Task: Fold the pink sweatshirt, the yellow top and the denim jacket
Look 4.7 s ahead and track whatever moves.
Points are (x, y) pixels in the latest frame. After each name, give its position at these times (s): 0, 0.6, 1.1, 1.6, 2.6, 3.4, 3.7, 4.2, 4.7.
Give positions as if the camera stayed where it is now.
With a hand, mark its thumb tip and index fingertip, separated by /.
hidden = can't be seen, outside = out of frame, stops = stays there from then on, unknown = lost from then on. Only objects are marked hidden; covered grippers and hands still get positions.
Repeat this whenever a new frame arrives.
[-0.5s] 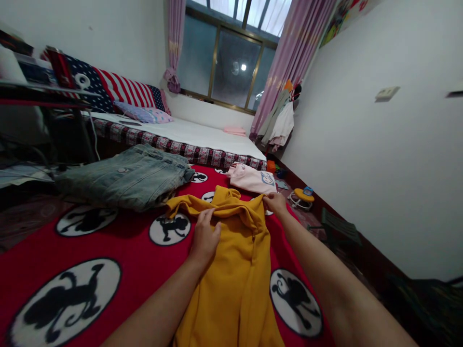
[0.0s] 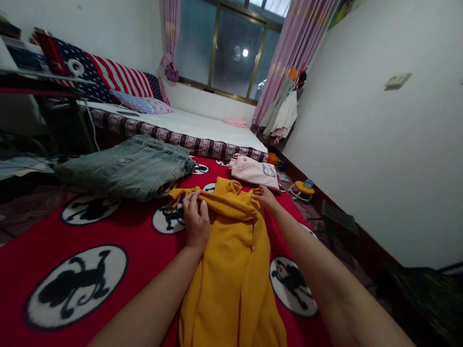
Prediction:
yellow top: (230, 253) (232, 266) (232, 263) (229, 264) (228, 262) (226, 258) (227, 262) (227, 263) (231, 266)
left hand: (203, 200)/(202, 190) (210, 206)/(216, 195) (225, 214)/(230, 214) (218, 209)/(222, 208) (193, 195)/(197, 195) (192, 189)/(184, 185) (207, 189)/(203, 171) (224, 222)/(225, 202) (227, 218)/(232, 210)
right hand: (253, 195)/(256, 187) (262, 240)/(257, 238) (260, 238)/(257, 241) (256, 263)/(253, 261) (247, 198)/(243, 196) (249, 208)/(248, 203) (245, 204)/(248, 190) (238, 207)/(236, 204) (256, 193)/(255, 195)

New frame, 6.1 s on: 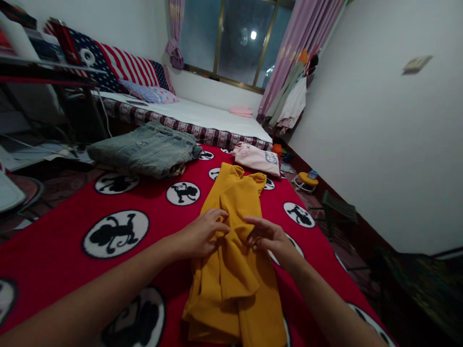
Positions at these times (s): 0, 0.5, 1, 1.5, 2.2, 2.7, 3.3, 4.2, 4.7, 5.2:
yellow top: (233, 236) (236, 241) (238, 237) (238, 233) (235, 227) (252, 186) (243, 191) (251, 178) (255, 165) (258, 158)
left hand: (215, 243)/(230, 236) (227, 270)/(228, 270) (234, 254)/(228, 249) (231, 212)/(229, 218) (184, 277)/(217, 253) (232, 180)/(232, 176) (228, 190)/(221, 180) (205, 178)/(205, 175) (208, 181)/(206, 176) (215, 183)/(213, 178)
right hand: (256, 245)/(244, 221) (250, 245)/(237, 235) (247, 256)/(241, 256) (255, 226)/(257, 238) (256, 263)/(242, 248) unknown

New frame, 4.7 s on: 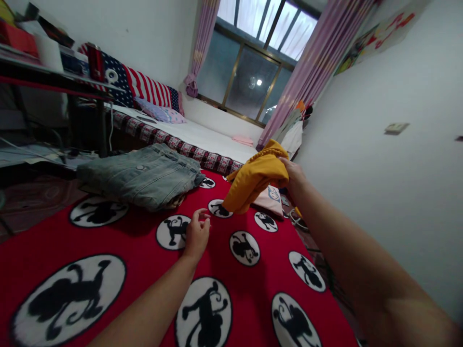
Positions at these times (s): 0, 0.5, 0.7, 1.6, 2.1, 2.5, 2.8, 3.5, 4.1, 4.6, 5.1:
yellow top: (260, 203) (261, 193) (264, 192) stops
denim jacket: (145, 176) (145, 176) (145, 176) (145, 176) (155, 174) (156, 173) (189, 179) (231, 255) (229, 254) (200, 218) (200, 242)
left hand: (208, 219)/(206, 211) (215, 221)/(213, 214) (216, 222)/(214, 214) (209, 225)/(216, 215) (139, 170)/(109, 152) (142, 173)/(116, 157) (204, 177)/(201, 163) (221, 268)/(220, 231) (220, 251)/(222, 238) (140, 219)/(140, 209) (154, 199)/(119, 188)

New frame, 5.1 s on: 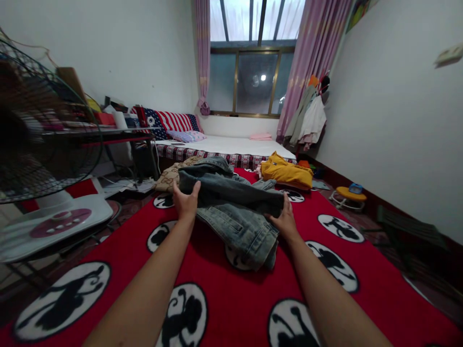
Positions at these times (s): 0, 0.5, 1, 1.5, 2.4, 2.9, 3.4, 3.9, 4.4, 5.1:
denim jacket: (231, 207) (230, 206) (230, 211) (248, 227) (223, 222) (224, 224) (219, 251) (232, 253) (237, 253) (243, 249)
left hand: (196, 182)/(175, 180) (198, 195)/(190, 191) (197, 199)/(188, 191) (215, 195)/(212, 191) (171, 182)/(172, 174) (211, 232)/(232, 213) (176, 213)/(183, 208) (221, 199)/(218, 184) (213, 203)/(214, 194) (238, 235)/(236, 238)
right hand: (264, 213)/(284, 192) (263, 212)/(270, 202) (268, 219)/(273, 219) (244, 268)/(248, 258) (340, 202)/(339, 207) (268, 234)/(264, 203) (321, 238)/(317, 232) (280, 204)/(276, 187) unknown

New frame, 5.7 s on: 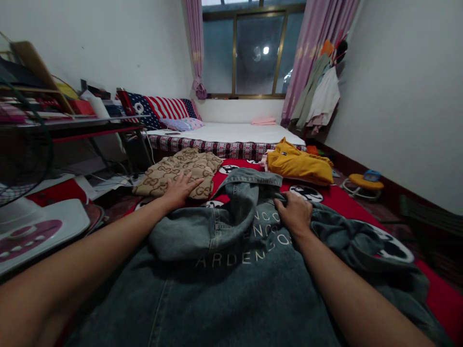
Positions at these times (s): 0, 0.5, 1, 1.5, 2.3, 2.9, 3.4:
left hand: (192, 203)/(202, 179) (172, 180)/(188, 178) (218, 192)/(217, 194) (204, 237)/(221, 221) (206, 205)/(200, 189) (203, 204)/(194, 191) (198, 218)/(208, 207)
right hand: (277, 199)/(281, 196) (277, 199)/(280, 196) (279, 200)/(281, 196) (280, 201)/(281, 195) (309, 213)/(318, 207) (324, 199)/(330, 185) unknown

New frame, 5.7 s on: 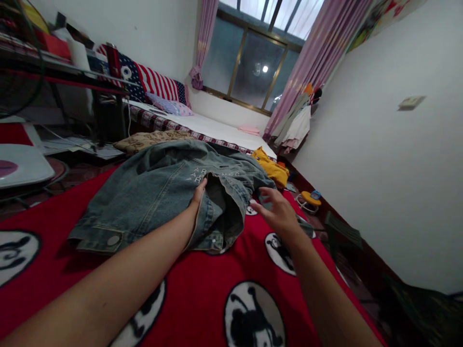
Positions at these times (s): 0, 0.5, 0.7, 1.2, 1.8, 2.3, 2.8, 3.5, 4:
denim jacket: (184, 193) (186, 194) (195, 197) (196, 200) (203, 204) (208, 209) (213, 197) (217, 195) (213, 200)
left hand: (210, 177)/(226, 178) (242, 173)/(255, 165) (264, 210)/(271, 198) (253, 222)/(257, 217) (230, 219)/(233, 207) (132, 270)/(176, 232) (162, 176)/(166, 172) (189, 209)/(198, 214) (173, 249)/(196, 250)
right hand: (253, 204)/(259, 191) (279, 202)/(275, 196) (276, 240)/(275, 237) (291, 236)/(285, 225) (301, 259)/(283, 239) (287, 262)/(278, 236) (280, 213)/(285, 209) (250, 226)/(242, 224) (220, 265)/(217, 266)

